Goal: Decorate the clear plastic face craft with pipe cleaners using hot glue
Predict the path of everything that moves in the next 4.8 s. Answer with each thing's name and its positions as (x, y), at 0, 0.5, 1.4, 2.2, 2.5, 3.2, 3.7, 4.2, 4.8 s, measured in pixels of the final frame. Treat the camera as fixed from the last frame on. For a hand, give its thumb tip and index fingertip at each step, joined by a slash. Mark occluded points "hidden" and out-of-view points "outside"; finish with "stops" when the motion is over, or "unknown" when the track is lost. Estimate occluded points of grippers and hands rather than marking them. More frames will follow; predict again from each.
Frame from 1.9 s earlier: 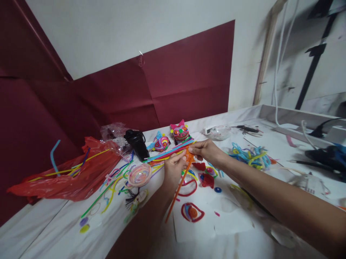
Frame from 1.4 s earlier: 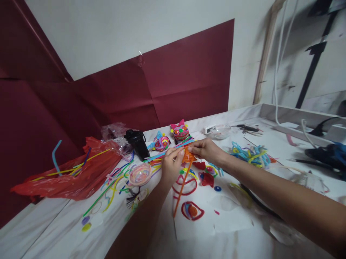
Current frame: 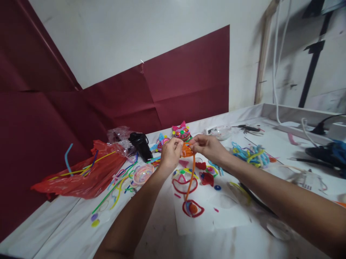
long orange pipe cleaner: (192, 176) (223, 176) (192, 149) (194, 149) (196, 146) (219, 177) (219, 176) (220, 178) (192, 151)
left hand: (182, 143)/(183, 146) (182, 142)/(182, 146) (179, 141)/(179, 143) (182, 141)/(182, 143) (184, 145)/(184, 148) (189, 148)/(187, 147) (190, 151)/(187, 152) (188, 152)/(186, 153) (186, 152)/(184, 153)
right hand: (190, 147)/(189, 146) (192, 147)/(184, 148) (192, 152)/(186, 151) (193, 148)/(193, 153) (195, 146)/(196, 152) (193, 146)/(194, 152) (192, 148)/(195, 154) (191, 150)/(195, 157) (191, 152)/(189, 152)

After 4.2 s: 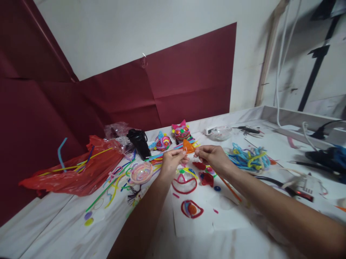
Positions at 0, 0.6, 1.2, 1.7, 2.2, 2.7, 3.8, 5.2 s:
long orange pipe cleaner: (222, 179) (193, 150) (192, 152) (191, 152) (191, 152) (192, 151) (213, 175) (217, 182)
right hand: (193, 149)/(196, 156) (192, 152)/(190, 151) (191, 153)/(190, 158) stops

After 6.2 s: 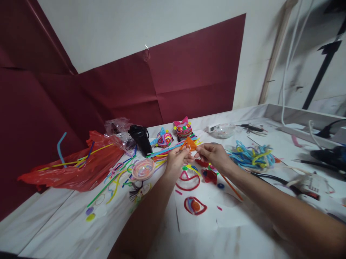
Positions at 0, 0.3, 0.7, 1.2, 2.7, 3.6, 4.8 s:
orange triangular pipe cleaner piece: (190, 145) (190, 144) (189, 146) (194, 155) stops
long orange pipe cleaner: (222, 175) (222, 175) (222, 171) (193, 130) (208, 174) (184, 162) (188, 166)
left hand: (191, 148)/(189, 150) (195, 150)/(190, 151) (193, 153)/(190, 155) (191, 152)/(188, 150) (189, 138)/(187, 139) (184, 137)/(183, 139) (186, 138)/(184, 140)
right hand: (194, 147)/(196, 155) (194, 148)/(196, 155) (196, 141)/(197, 149) (196, 130)/(197, 136) (195, 147)/(198, 150) (193, 142)/(196, 141) (195, 144)/(197, 144)

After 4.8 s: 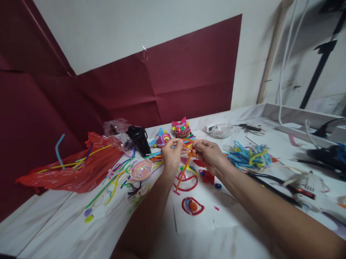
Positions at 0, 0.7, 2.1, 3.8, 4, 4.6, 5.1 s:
long orange pipe cleaner: (185, 167) (185, 167) (188, 151) (185, 142) (184, 143) (183, 146) (183, 148)
left hand: (183, 139)/(182, 141) (183, 140)/(182, 141) (192, 145)/(188, 148) (187, 149)/(185, 155) (185, 150)/(184, 156) (182, 153)/(183, 158) (185, 156)/(183, 161)

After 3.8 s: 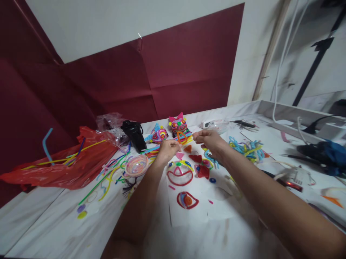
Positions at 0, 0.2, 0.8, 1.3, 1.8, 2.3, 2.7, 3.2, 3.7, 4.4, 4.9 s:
orange triangular pipe cleaner piece: (188, 149) (188, 149) (188, 149) (188, 149) (188, 149) (185, 145) (182, 141) (183, 141) (181, 144) stops
long orange pipe cleaner: (181, 138) (180, 139) (179, 142) (179, 144) (180, 144) (180, 143) (178, 143) (178, 141) (171, 162) (175, 167) (182, 167)
left hand: (183, 145)/(181, 151) (181, 146)/(180, 151) (178, 149)/(179, 154) (181, 152)/(179, 156) (184, 151)/(180, 157) (184, 149)/(181, 153) (185, 145)/(179, 151) (184, 146)/(181, 150) (179, 138)/(180, 134) (181, 142)/(181, 134) (182, 142)/(180, 137)

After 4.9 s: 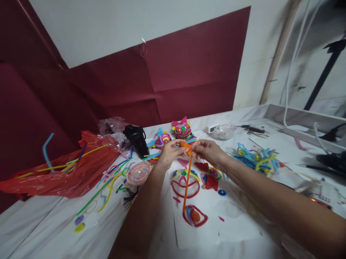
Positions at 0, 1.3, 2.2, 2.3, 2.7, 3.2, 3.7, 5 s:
long orange pipe cleaner: (188, 176) (195, 176) (194, 172) (194, 172) (190, 170) (190, 170) (191, 171) (193, 172)
right hand: (191, 148)/(193, 148) (195, 156)/(195, 152) (194, 148)/(197, 150) (194, 148)/(197, 150) (193, 146)/(194, 147) (193, 144)/(195, 147) (192, 145)/(190, 141) (192, 150)/(192, 148)

